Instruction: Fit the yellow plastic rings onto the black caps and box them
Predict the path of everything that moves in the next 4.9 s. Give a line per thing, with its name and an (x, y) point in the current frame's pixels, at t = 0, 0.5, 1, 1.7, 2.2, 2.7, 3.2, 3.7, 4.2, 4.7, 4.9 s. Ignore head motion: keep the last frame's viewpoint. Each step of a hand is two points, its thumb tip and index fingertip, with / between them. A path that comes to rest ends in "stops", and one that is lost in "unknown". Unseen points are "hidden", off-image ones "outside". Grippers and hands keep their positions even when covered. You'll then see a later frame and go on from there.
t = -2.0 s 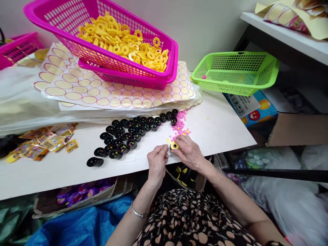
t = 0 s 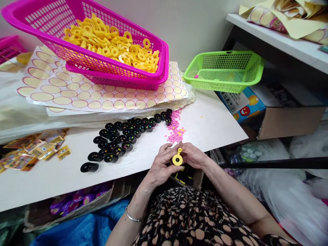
black plastic cap: (179, 163) (181, 161) (180, 171) hidden hidden hidden hidden hidden hidden hidden hidden
yellow plastic ring with tab: (177, 159) (182, 165) (183, 174) hidden hidden hidden hidden hidden hidden hidden hidden
black plastic cap: hidden hidden hidden hidden (152, 128) (164, 142) stops
left hand: (184, 169)/(183, 155) (186, 171)/(188, 165) (165, 151)/(167, 144) (152, 126)/(148, 129) (155, 131)/(152, 130) (168, 145)/(164, 137) (167, 147)/(168, 141) (166, 147)/(168, 143) (168, 146)/(166, 141) stops
right hand: (179, 145)/(174, 153) (184, 173)/(176, 160) (180, 181)/(176, 171) (201, 122)/(198, 122) (193, 127)/(191, 129) (192, 129)/(190, 131) (166, 141)/(165, 145) (166, 141)/(166, 146) (176, 131)/(175, 131) (176, 119)/(176, 120) (186, 127)/(185, 129)

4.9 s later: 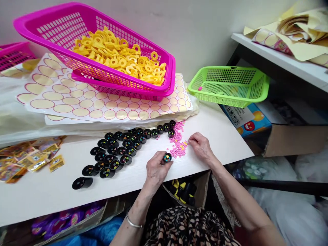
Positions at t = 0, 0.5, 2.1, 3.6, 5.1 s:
right hand: (191, 140)/(190, 142) (191, 114)/(190, 112) unknown

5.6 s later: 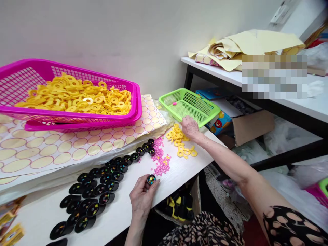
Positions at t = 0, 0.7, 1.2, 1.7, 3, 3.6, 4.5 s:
yellow plastic ring with tab: (194, 153) (192, 152) (201, 156) (197, 157) (147, 182) stops
left hand: (157, 181)/(151, 175) (157, 181)/(151, 175) (157, 181)/(151, 174) (158, 183)/(152, 176) (147, 180)/(150, 180) (149, 177)/(149, 178) (149, 177)/(150, 180)
right hand: (183, 121)/(183, 121) (193, 155)/(195, 155) (204, 152)/(201, 154) (195, 159)/(194, 155) (147, 187)/(147, 185) (150, 175)/(148, 178) (146, 189)/(146, 185)

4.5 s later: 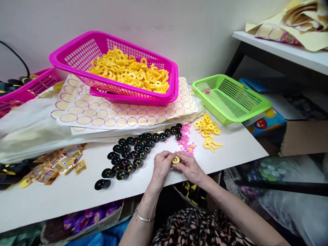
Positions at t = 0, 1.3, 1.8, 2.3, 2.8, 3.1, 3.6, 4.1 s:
black plastic cap: (175, 163) (192, 188) (193, 186) (195, 195) (191, 190) (196, 196) (194, 199) (194, 196)
yellow plastic ring with tab: (176, 160) (190, 184) (195, 190) (199, 197) (195, 196) (200, 201) (198, 202) (195, 202)
left hand: (175, 155)/(176, 158) (195, 192)/(195, 179) (195, 193)/(202, 190) (202, 205)/(208, 192) (178, 183)/(183, 176) (200, 207)/(204, 193) (202, 208)/(202, 195) (201, 208)/(197, 189)
right hand: (173, 165)/(172, 162) (189, 169)/(185, 176) (199, 203)/(186, 185) (201, 212)/(192, 192) (195, 208)/(189, 186) (197, 213)/(192, 186) (196, 203)/(190, 187) (195, 211)/(191, 189)

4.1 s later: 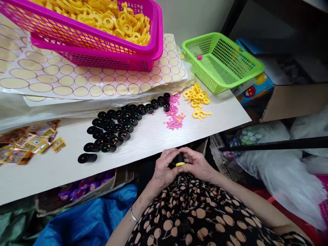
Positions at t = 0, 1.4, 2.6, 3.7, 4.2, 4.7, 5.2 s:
black plastic cap: hidden (135, 137) (165, 136) stops
left hand: (185, 168)/(182, 153) (143, 136)/(135, 132) (167, 138)/(168, 134) (171, 137)/(168, 130) stops
right hand: (179, 171)/(176, 154) (197, 120)/(196, 119) (167, 133)/(166, 137) (188, 131)/(185, 135) (188, 129)/(186, 131) (186, 125)/(185, 127) (183, 126)/(181, 128)

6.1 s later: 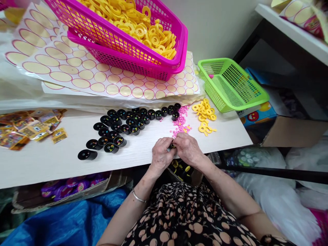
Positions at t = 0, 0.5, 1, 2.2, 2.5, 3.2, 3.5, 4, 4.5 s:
yellow plastic ring with tab: (209, 130) (209, 128) (209, 128) (194, 131) (177, 144) (178, 142) (177, 144) (177, 143) (181, 143)
left hand: (173, 148)/(176, 142) (176, 146)/(175, 138) (176, 146)/(174, 138) (177, 148)/(176, 141) (174, 148)/(176, 142) (175, 140)/(178, 141) (174, 139)/(176, 140) (174, 139)/(175, 142) (180, 140)/(176, 145)
right hand: (176, 143)/(174, 148) (210, 131)/(209, 127) (209, 130)/(209, 125) (190, 135)/(192, 130) (176, 148)/(175, 144) (175, 144)/(174, 141) (176, 139)/(173, 143) (176, 139)/(174, 142) (173, 149)/(175, 145)

